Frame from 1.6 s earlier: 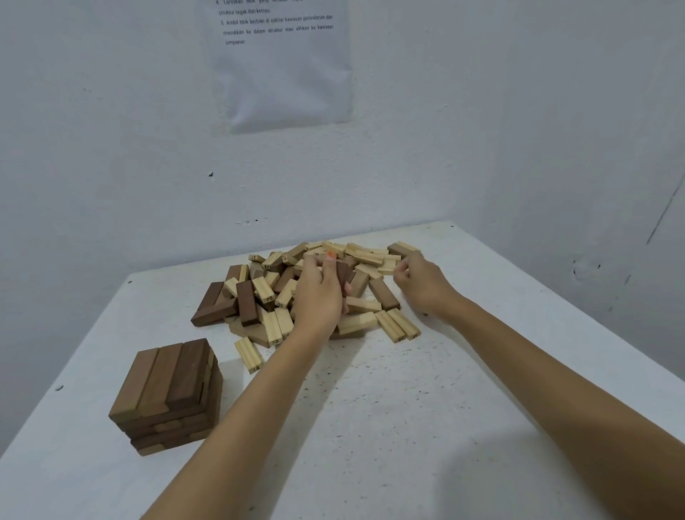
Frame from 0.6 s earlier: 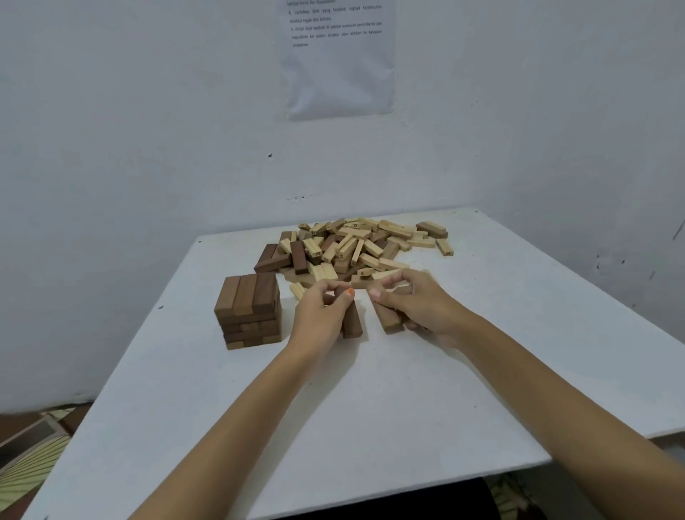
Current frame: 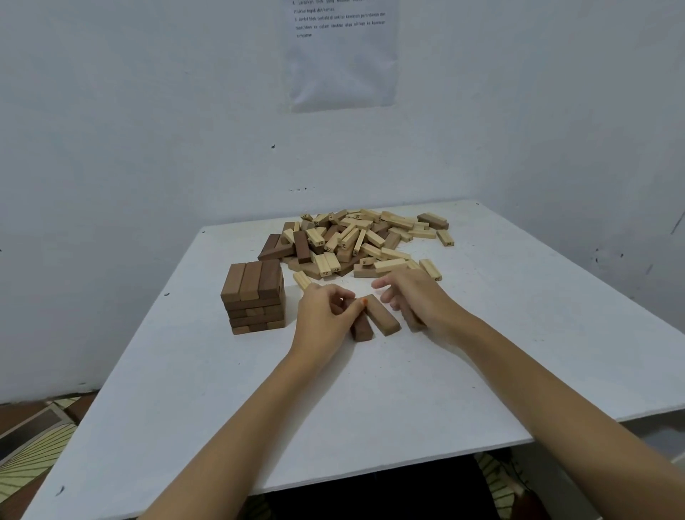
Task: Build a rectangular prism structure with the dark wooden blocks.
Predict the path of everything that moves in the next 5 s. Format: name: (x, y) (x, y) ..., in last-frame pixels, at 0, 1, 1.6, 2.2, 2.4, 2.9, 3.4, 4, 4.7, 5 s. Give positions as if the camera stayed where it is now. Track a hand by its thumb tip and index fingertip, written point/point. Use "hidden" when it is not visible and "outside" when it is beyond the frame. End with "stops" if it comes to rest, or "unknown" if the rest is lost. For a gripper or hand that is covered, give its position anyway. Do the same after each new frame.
dark brown wooden block: (361, 325) (379, 317) (382, 315) (383, 313) (384, 315) (384, 314) (385, 315) (356, 259) (245, 277) (247, 279)
light brown wooden block: (381, 314) (381, 304) (381, 301) (381, 301) (382, 301) (381, 301) (383, 301) (353, 245) (247, 265) (249, 266)
medium brown wooden block: (411, 315) (382, 293) (380, 290) (379, 291) (380, 291) (379, 290) (380, 292) (349, 235) (249, 255) (251, 257)
left hand: (362, 294)/(355, 294) (375, 320)/(358, 296) (372, 323)/(348, 287) (365, 319)/(350, 285) (368, 322)/(347, 283) (374, 327)/(362, 273) (373, 325)/(364, 275) (343, 274)/(334, 223) (232, 292)/(232, 245) (233, 293)/(235, 246)
right hand: (382, 282)/(372, 290) (396, 328)/(370, 274) (397, 320)/(403, 278) (402, 318)/(404, 279) (400, 319)/(401, 280) (396, 324)/(383, 274) (399, 324)/(388, 279) (370, 271)/(364, 226) (266, 284)/(264, 241) (266, 287)/(262, 244)

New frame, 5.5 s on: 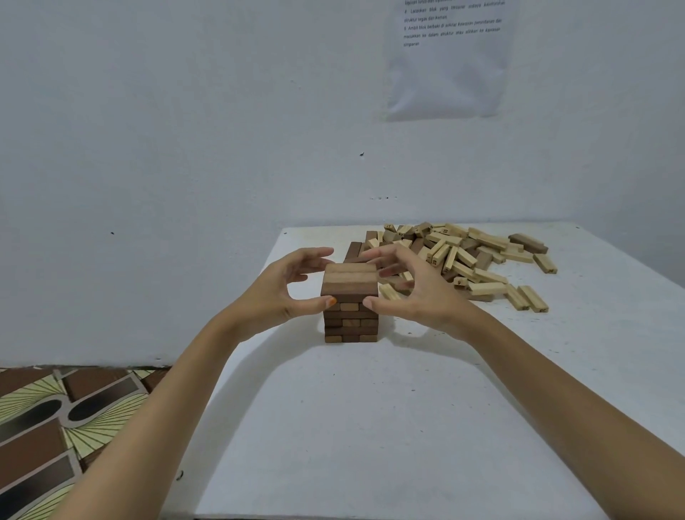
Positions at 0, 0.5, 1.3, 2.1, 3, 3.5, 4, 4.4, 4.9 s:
brown wooden block: hidden hidden hidden hidden hidden (466, 275) (444, 214) (444, 211) (452, 230)
tan wooden block: (473, 295) (473, 295) (473, 295) (473, 295) (479, 289) (508, 260) (495, 235) (494, 224) (492, 211)
pinkish brown wooden block: hidden hidden hidden hidden hidden hidden (475, 241) (472, 243) (509, 219)
left hand: (333, 304)/(334, 255) (298, 268)/(310, 256) (328, 264)/(359, 278) (407, 213)/(416, 188) (447, 276)/(442, 271) (472, 271)/(462, 257) (456, 200)/(449, 212) (450, 201)/(460, 211) (446, 208)/(448, 208)
right hand: (363, 302)/(363, 259) (389, 268)/(385, 250) (380, 267)/(352, 277) (447, 205)/(426, 193) (469, 289)/(475, 276) (503, 266)/(500, 255) (486, 221)/(481, 218) (476, 243)/(458, 241) (498, 222)/(491, 201)

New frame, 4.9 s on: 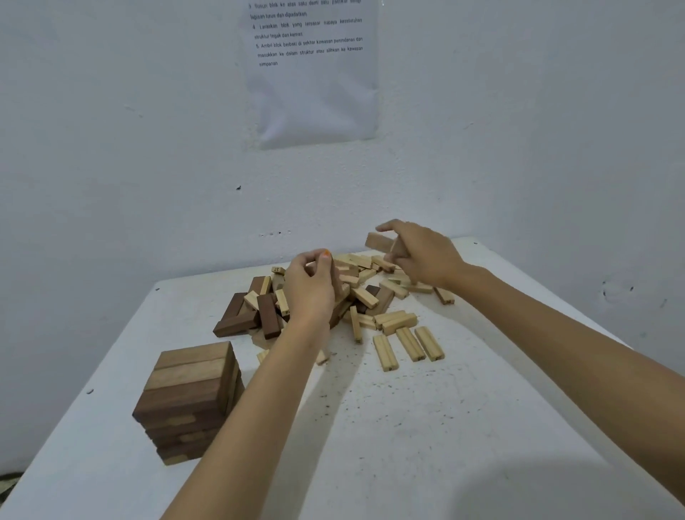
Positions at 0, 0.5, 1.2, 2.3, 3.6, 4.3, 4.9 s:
brown wooden block: (334, 276) (343, 379) (340, 417) (348, 422) (347, 419) (354, 408) (303, 363)
tan wooden block: (381, 243) (384, 345) (373, 431) (368, 432) (369, 431) (377, 421) (326, 388)
pinkish brown wooden block: (398, 252) (416, 365) (399, 396) (392, 419) (392, 419) (400, 406) (361, 367)
left hand: (322, 252)/(327, 250) (344, 341)/(349, 335) (345, 381)/(341, 365) (367, 459)/(350, 369) (363, 457)/(351, 360) (372, 448)/(351, 347) (331, 408)/(309, 281)
right hand: (388, 256)/(380, 232) (364, 342)/(370, 317) (345, 394)/(354, 379) (393, 459)/(362, 377) (382, 455)/(365, 361) (394, 444)/(396, 378) (350, 417)/(347, 320)

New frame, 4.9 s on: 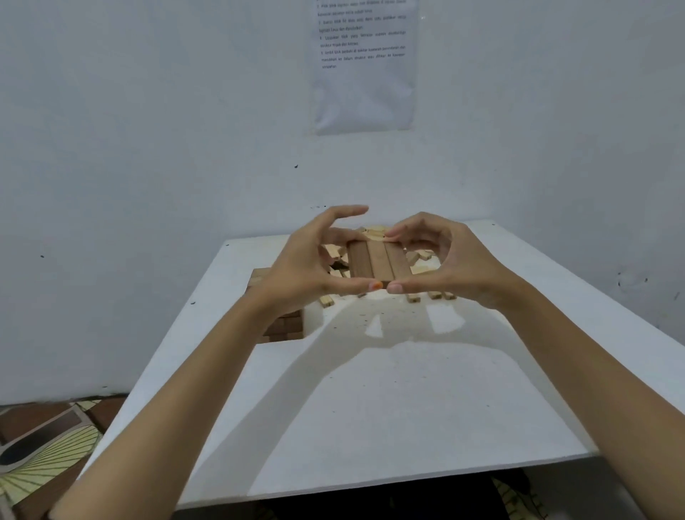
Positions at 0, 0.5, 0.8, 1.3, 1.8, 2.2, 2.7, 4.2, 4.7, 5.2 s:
brown wooden block: (360, 261) (264, 258) (253, 271) (253, 274) stops
tan wooden block: (379, 259) (283, 256) (271, 270) (270, 273) stops
pinkish brown wooden block: (398, 259) (302, 256) (288, 269) stops
left hand: (377, 286)/(366, 210) (277, 280)/(271, 215) (264, 289)/(262, 232) (263, 292)/(263, 240) (259, 301)/(254, 241) (262, 296)/(257, 240) (265, 296)/(260, 245) (235, 272)/(245, 256) (227, 270)/(239, 254) (232, 268)/(245, 249)
right hand: (389, 291)/(388, 239) (287, 276)/(292, 234) (272, 287)/(279, 247) (272, 291)/(275, 249) (284, 296)/(284, 242) (277, 295)/(282, 240) (278, 296)/(281, 244) (288, 310)/(303, 262) (289, 312)/(306, 251) (280, 316)/(302, 254)

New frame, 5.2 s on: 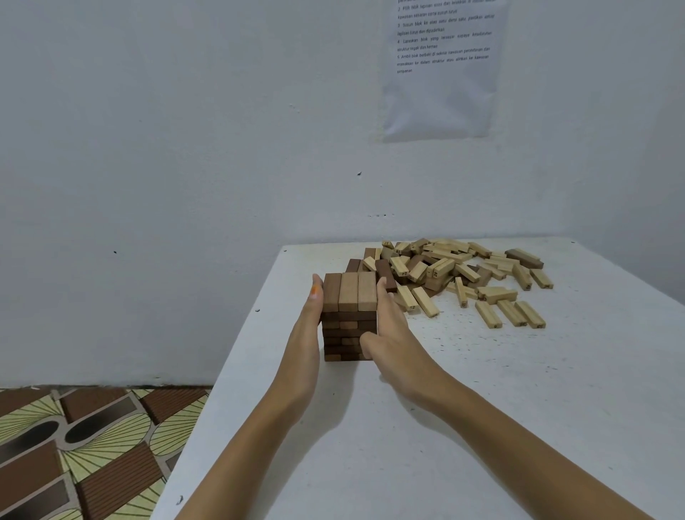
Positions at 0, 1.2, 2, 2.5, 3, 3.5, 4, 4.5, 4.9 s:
dark reddish brown wooden block: (353, 266) (353, 266) (336, 255) (330, 255) (323, 212) (430, 217) (452, 347) stops
light brown wooden block: hidden (364, 267) (364, 267) (362, 240) (359, 209) (450, 231) (486, 347) (479, 349) (479, 349)
medium brown wooden block: hidden hidden (376, 236) (385, 235) (396, 235) (490, 261) (537, 357) (512, 341) (504, 349)
left hand: (316, 285)/(325, 263) (351, 249)/(347, 245) (335, 242)/(337, 234) (330, 241)/(335, 237) (322, 195)/(325, 191) (432, 185)/(433, 180) (456, 318)/(458, 313) (455, 319)/(457, 321) (438, 322)/(448, 314)
right hand: (361, 338)/(379, 271) (363, 240)/(365, 238) (365, 233)/(366, 223) (350, 268)/(362, 255) (351, 201)/(355, 210) (439, 220)/(446, 240) (472, 323)/(476, 327) (498, 315)/(470, 314) (491, 329)/(486, 313)

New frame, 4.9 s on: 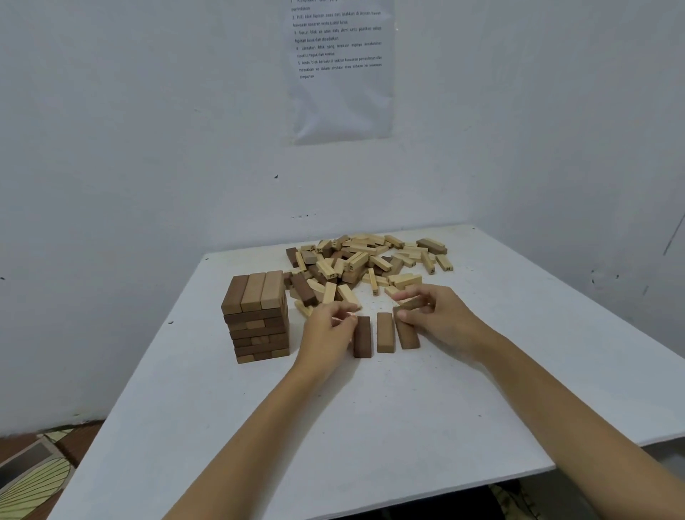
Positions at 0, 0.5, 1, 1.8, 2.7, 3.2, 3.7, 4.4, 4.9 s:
dark reddish brown wooden block: (362, 337) (371, 336) (389, 338) (389, 337) (390, 336) (389, 338) (397, 329) (331, 256) (256, 280)
light brown wooden block: (385, 332) (384, 329) (386, 326) (385, 325) (385, 324) (386, 325) (392, 317) (327, 242) (256, 267)
medium brown wooden block: (406, 328) (397, 324) (381, 315) (381, 314) (381, 314) (382, 314) (388, 309) (325, 232) (257, 258)
left hand: (348, 311)/(358, 303) (373, 327)/(356, 319) (385, 345)/(359, 300) (376, 342)/(356, 313) (386, 348)/(361, 299) (385, 347)/(369, 300) (384, 340)/(369, 298) (319, 268)/(302, 221) (242, 295)/(235, 250)
right hand: (394, 312)/(390, 298) (372, 355)/(375, 292) (403, 347)/(368, 300) (411, 340)/(404, 303) (414, 352)/(396, 298) (405, 343)/(391, 300) (411, 339)/(400, 295) (347, 267)/(343, 223) (269, 288)/(271, 248)

